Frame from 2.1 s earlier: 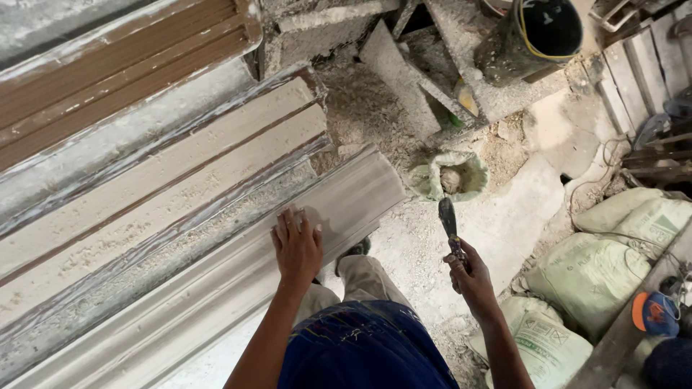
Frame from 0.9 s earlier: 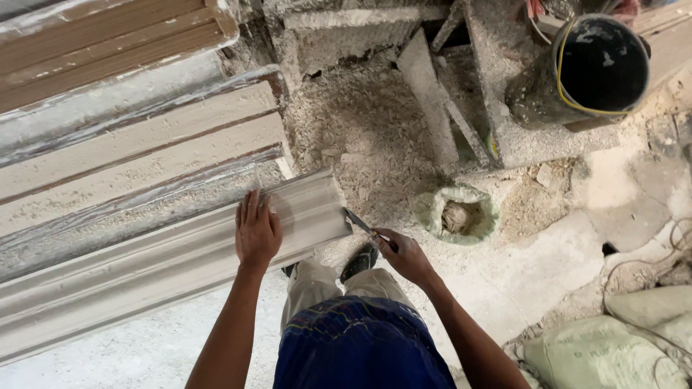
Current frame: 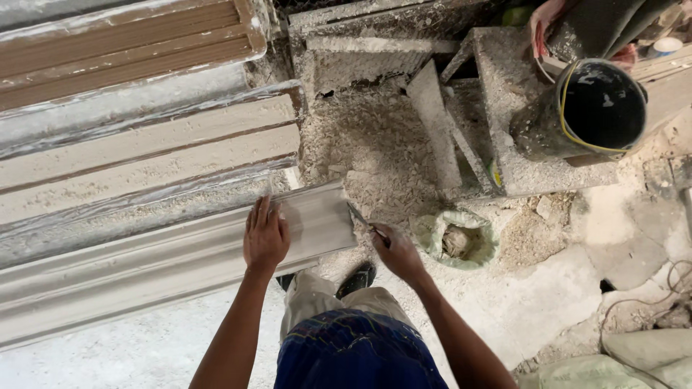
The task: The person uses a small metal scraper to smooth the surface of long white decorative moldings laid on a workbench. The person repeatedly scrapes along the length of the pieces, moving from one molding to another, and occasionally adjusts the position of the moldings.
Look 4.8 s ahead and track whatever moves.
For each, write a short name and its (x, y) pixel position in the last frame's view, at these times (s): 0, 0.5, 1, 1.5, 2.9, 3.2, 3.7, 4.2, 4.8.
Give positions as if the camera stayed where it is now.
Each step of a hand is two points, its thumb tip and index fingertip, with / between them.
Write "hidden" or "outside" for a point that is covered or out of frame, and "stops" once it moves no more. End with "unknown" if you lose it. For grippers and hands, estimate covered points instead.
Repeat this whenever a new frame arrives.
small metal scraper: (367, 223) (363, 216) (363, 205) (390, 242) (371, 222) (370, 222) (379, 234) (372, 249) (375, 260)
right hand: (378, 237)/(378, 229) (371, 226)/(371, 220) (371, 214)/(370, 209) (401, 256)/(396, 249) (370, 243)/(370, 241) (367, 251)/(369, 248) (385, 260)/(386, 251) (390, 267)/(387, 256) (381, 271)/(381, 259)

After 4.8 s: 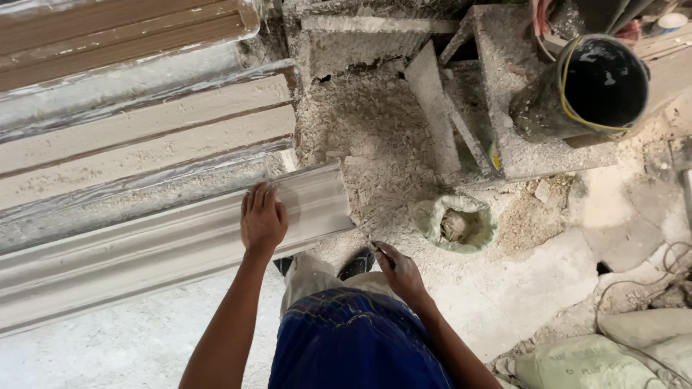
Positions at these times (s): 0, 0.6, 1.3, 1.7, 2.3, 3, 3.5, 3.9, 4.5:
small metal scraper: (373, 245) (371, 219) (379, 194) (361, 189) (346, 172) (324, 71) (320, 63) (292, 66) hidden
left hand: (278, 201)/(274, 188) (280, 198)/(276, 185) (280, 200)/(276, 185) (280, 199)/(275, 184) (349, 190)/(354, 185) (306, 86)/(314, 77) (305, 73)/(314, 73) (279, 75)/(284, 72) (294, 57)/(290, 59)
right hand: (379, 255)/(379, 244) (378, 232)/(377, 224) (388, 210)/(387, 201) (370, 195)/(366, 187) (345, 232)/(353, 195) (370, 237)/(381, 218) (356, 257)/(368, 243) (363, 287)/(375, 274) (343, 306)/(355, 294)

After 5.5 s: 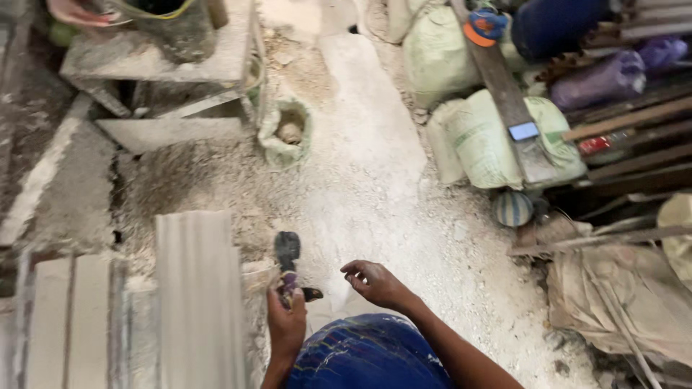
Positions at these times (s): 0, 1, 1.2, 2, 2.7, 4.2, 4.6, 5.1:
small metal scraper: (288, 265) outside outside outside outside outside outside outside
left hand: (297, 292)/(282, 276) outside outside outside outside outside outside outside
right hand: (349, 278)/(343, 271) outside outside outside outside outside outside outside

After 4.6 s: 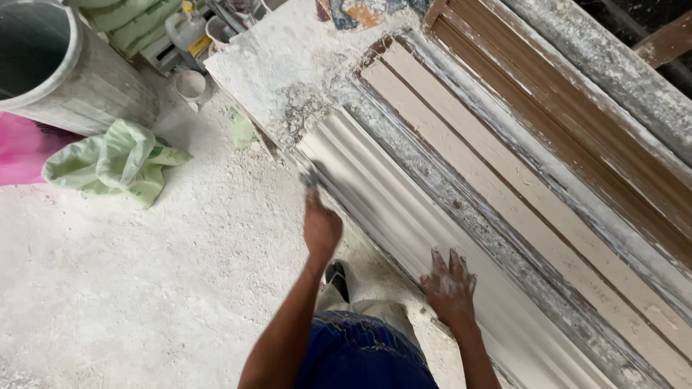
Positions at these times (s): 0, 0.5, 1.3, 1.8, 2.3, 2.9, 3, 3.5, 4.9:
small metal scraper: (310, 184) (298, 163) (299, 221) (285, 150) (302, 160) (307, 172) (313, 180) (329, 196) (443, 327)
left hand: (316, 206)/(305, 179) (313, 198)/(305, 168) (297, 240)/(293, 224) (261, 150)/(273, 151) (277, 151)/(289, 156) (287, 170)/(294, 175) (288, 177)/(298, 183) (310, 198)/(320, 201) (416, 321)/(421, 320)
right hand: (423, 275)/(435, 249) (427, 274)/(436, 249) (433, 306)/(442, 293) (401, 330)/(416, 329) (340, 299)/(356, 297) (326, 299)/(339, 297) (325, 300)/(337, 298) (322, 306)/(334, 304) (392, 378)/(398, 370)

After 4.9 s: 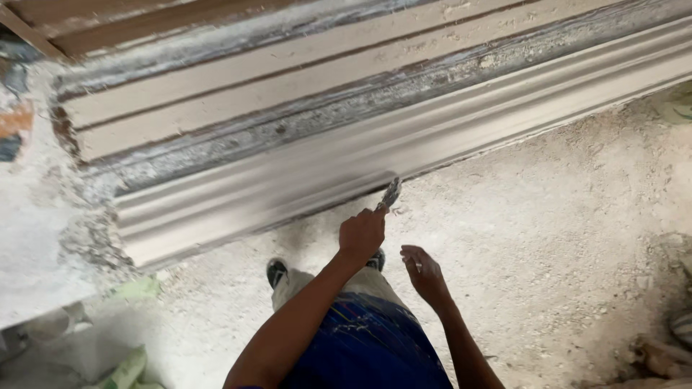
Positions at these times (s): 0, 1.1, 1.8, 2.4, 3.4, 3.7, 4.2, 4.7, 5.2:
small metal scraper: (387, 199) (417, 193) (406, 191) (392, 195) (507, 171) (485, 175) (486, 171) (525, 165) (541, 163)
left hand: (373, 219)/(375, 213) (410, 211)/(411, 205) (403, 209)/(404, 204) (385, 213)/(385, 205) (494, 192)/(493, 187) (481, 191)/(484, 184) (483, 188)/(483, 180) (522, 183)/(519, 175) (534, 178)/(528, 177)
right hand: (407, 257)/(405, 249) (431, 269)/(428, 260) (455, 280)/(452, 269) (507, 251)/(503, 241) (546, 184)/(542, 174) (556, 179)/(549, 170) (572, 165)/(565, 154) (566, 157)/(579, 137) (558, 161)/(573, 141)

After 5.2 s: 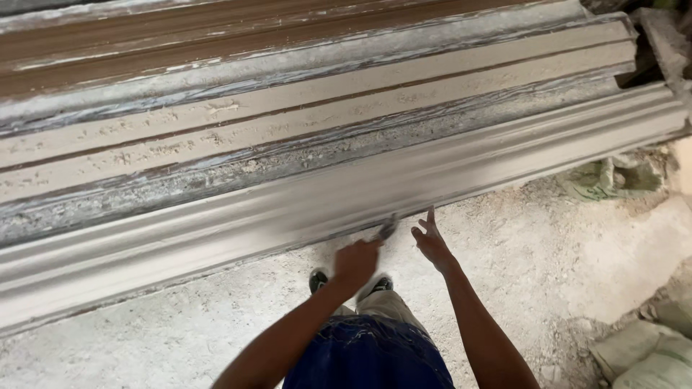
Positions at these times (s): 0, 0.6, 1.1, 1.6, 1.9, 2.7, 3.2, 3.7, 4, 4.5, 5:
small metal scraper: (383, 232) (397, 222) (413, 219) (409, 222) (426, 224) (451, 213) (437, 218) (434, 218) (470, 209) (489, 204) (507, 201)
left hand: (373, 249)/(374, 245) (390, 243)/(392, 235) (403, 237)/(405, 228) (407, 236)/(410, 228) (422, 242)/(423, 234) (439, 233)/(441, 226) (431, 236)/(432, 229) (430, 231)/(433, 225) (463, 225)/(463, 219) (480, 224)/(481, 216) (501, 218)/(499, 214)
right hand: (412, 227)/(433, 205) (422, 225)/(437, 206) (453, 220)/(452, 207) (477, 207)/(488, 190) (480, 212)/(490, 188) (465, 242)/(466, 228) (481, 230)/(485, 215) (516, 216)/(513, 202) (527, 204)/(534, 184) stops

